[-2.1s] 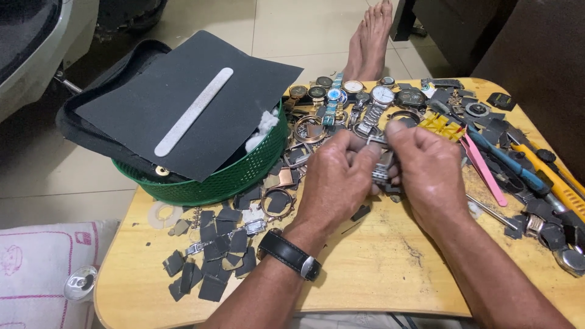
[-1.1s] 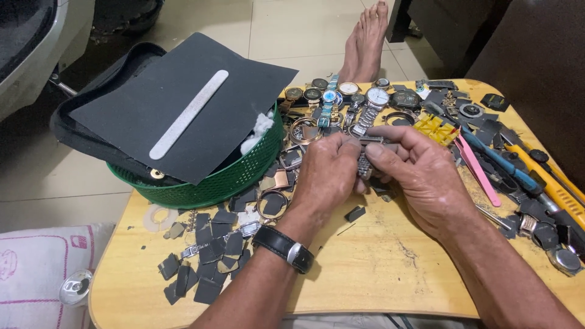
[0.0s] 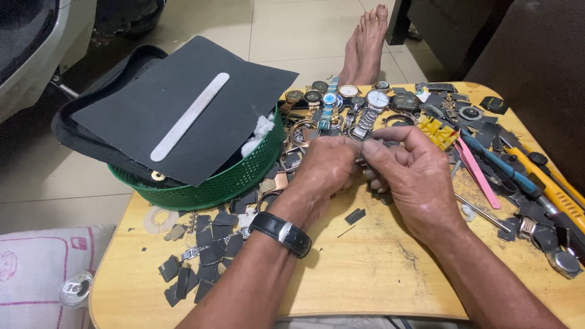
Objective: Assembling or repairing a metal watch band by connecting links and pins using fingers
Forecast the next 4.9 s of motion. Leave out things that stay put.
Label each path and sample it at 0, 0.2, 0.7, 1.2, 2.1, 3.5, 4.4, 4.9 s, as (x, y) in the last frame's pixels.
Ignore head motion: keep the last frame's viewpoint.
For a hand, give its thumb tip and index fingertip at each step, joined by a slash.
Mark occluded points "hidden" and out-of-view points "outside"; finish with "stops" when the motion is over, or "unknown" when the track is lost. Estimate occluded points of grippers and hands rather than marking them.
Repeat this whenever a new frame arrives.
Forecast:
small dark sandpaper piece: (368, 143) (384, 135) (375, 147) (368, 151) (370, 150) (370, 160) (376, 153) (376, 152)
left hand: (355, 153)/(368, 156) (359, 156)/(370, 166) (373, 174)/(373, 159) (361, 168)/(365, 160) (362, 167)/(362, 161) (356, 175)/(363, 170) (359, 170)/(363, 170) (359, 177)/(366, 172)
right hand: (369, 144)/(376, 135) (389, 130)/(389, 133) (385, 142)/(384, 141) (370, 154)/(368, 154) (373, 148)/(376, 165) (379, 160)/(377, 146) (379, 155)/(375, 159) (380, 156)/(377, 157)

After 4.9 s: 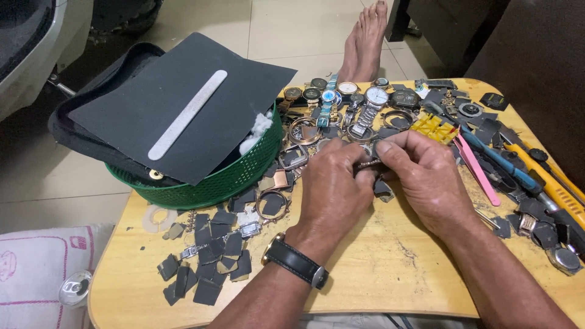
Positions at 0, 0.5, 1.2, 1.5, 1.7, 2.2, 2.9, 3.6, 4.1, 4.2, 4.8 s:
small dark sandpaper piece: (378, 149) (377, 151) (376, 149) (374, 149) (374, 148) (390, 140) (384, 144) (385, 147) (383, 144) stops
left hand: (360, 173)/(367, 169) (362, 171)/(366, 169) (364, 171)/(363, 169) (361, 170)/(365, 169) (361, 170)/(366, 167) (364, 163)/(362, 156) (368, 162)/(370, 156) (373, 169)/(378, 166) (370, 163)/(369, 162) (371, 161)/(369, 162) (373, 159)/(375, 157)
right hand: (381, 152)/(378, 154) (380, 154)/(376, 158) (380, 150)/(379, 153) (383, 144)/(378, 150) (382, 147)/(377, 152) (400, 142)/(400, 147) (395, 155)/(395, 136) (394, 152)/(390, 140) (391, 152)/(387, 141) (391, 151)/(383, 141) (393, 147)/(387, 146)

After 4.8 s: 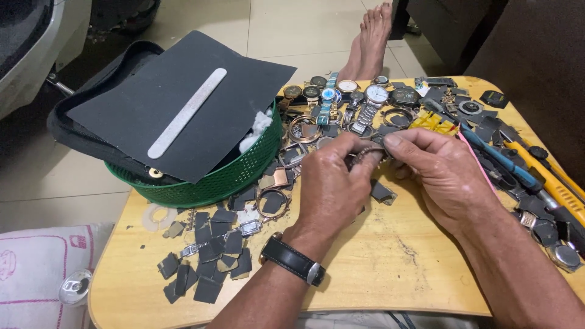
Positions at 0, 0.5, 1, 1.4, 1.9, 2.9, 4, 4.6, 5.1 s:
silver metal watch with link band: (367, 154) (369, 155) (364, 159) (367, 157) (372, 164) (368, 154) (377, 169) (373, 163) (370, 161)
left hand: (374, 157)/(375, 154) (373, 156)/(373, 157) (373, 159)/(368, 159) (379, 162)/(374, 160) (383, 169)/(380, 167) (375, 161)/(370, 159) (386, 179)/(385, 181) (375, 171)/(381, 169) (377, 165)/(374, 166)
right hand: (394, 145)/(388, 144) (393, 142)/(390, 145) (399, 144)/(399, 136) (395, 142)/(394, 142) (395, 142)/(394, 143) (395, 143)/(397, 142) (388, 148)/(388, 144) (388, 148)/(388, 145) (392, 143)/(392, 140)

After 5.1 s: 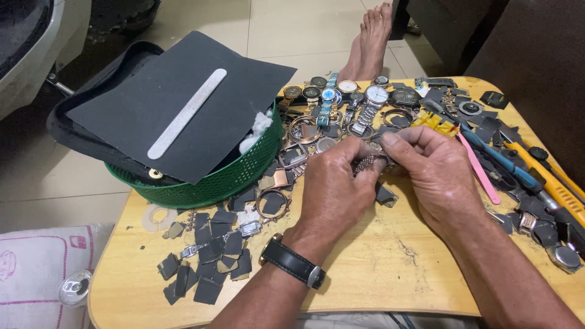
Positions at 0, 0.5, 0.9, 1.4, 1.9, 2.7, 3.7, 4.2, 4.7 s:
small dark sandpaper piece: (382, 139) (382, 139) (399, 139) (378, 142) (378, 147) (375, 147) (386, 140) stops
left hand: (375, 166)/(373, 167) (374, 159)/(369, 160) (377, 165)/(372, 164) (380, 173)/(380, 173) (373, 169)/(371, 167) (372, 171)/(374, 169) (387, 170)/(381, 167) (378, 159)/(372, 160) (375, 165)/(370, 165)
right hand: (391, 144)/(390, 141) (392, 143)/(392, 143) (405, 132)/(403, 137) (389, 143)/(392, 138) (386, 151)/(386, 152) (383, 149)/(383, 149) (394, 142)/(392, 144) (396, 136)/(397, 145) (392, 142)/(393, 146)

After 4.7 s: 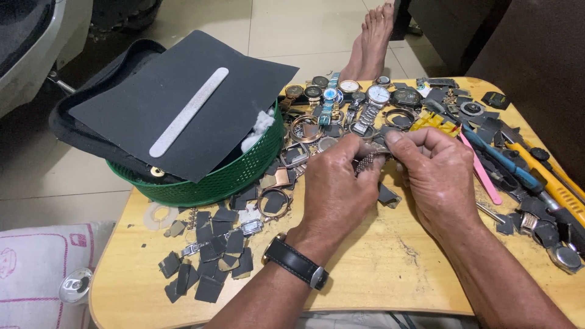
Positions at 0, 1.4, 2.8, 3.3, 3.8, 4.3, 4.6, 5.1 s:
small dark sandpaper piece: (386, 137) (372, 151) (372, 149) (382, 147) (376, 151) (382, 148) (377, 151) (374, 152)
left hand: (377, 164)/(372, 164) (370, 170)/(375, 159) (366, 165)/(368, 161) (370, 160)/(368, 159) (366, 164)/(369, 158) (364, 164)/(366, 159) stops
right hand: (393, 141)/(395, 145) (381, 149)/(379, 150) (379, 145)/(377, 152) (389, 147)/(389, 136) (382, 146)/(378, 142) (391, 147)/(391, 136) (390, 148)/(393, 137) (381, 153)/(380, 141)

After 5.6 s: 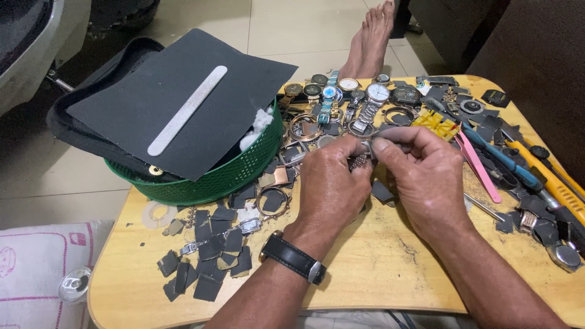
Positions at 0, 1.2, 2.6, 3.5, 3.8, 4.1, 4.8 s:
silver metal watch with link band: (361, 158) (365, 160) (361, 159) (354, 150) stops
small dark sandpaper piece: (373, 148) (378, 144) (374, 146) (373, 134) (368, 134) (368, 133) (369, 140)
left hand: (362, 167)/(368, 161) (365, 167)/(374, 160) (360, 166)/(370, 157) (359, 153)/(360, 147) (358, 156)/(360, 147) (357, 155)/(360, 146) (355, 152)/(358, 146)
right hand: (379, 151)/(382, 139) (384, 138)/(392, 130) (381, 143)/(386, 138) (376, 130)/(379, 123) (372, 132)/(374, 125) (371, 133)/(374, 126) (371, 137)/(374, 131)

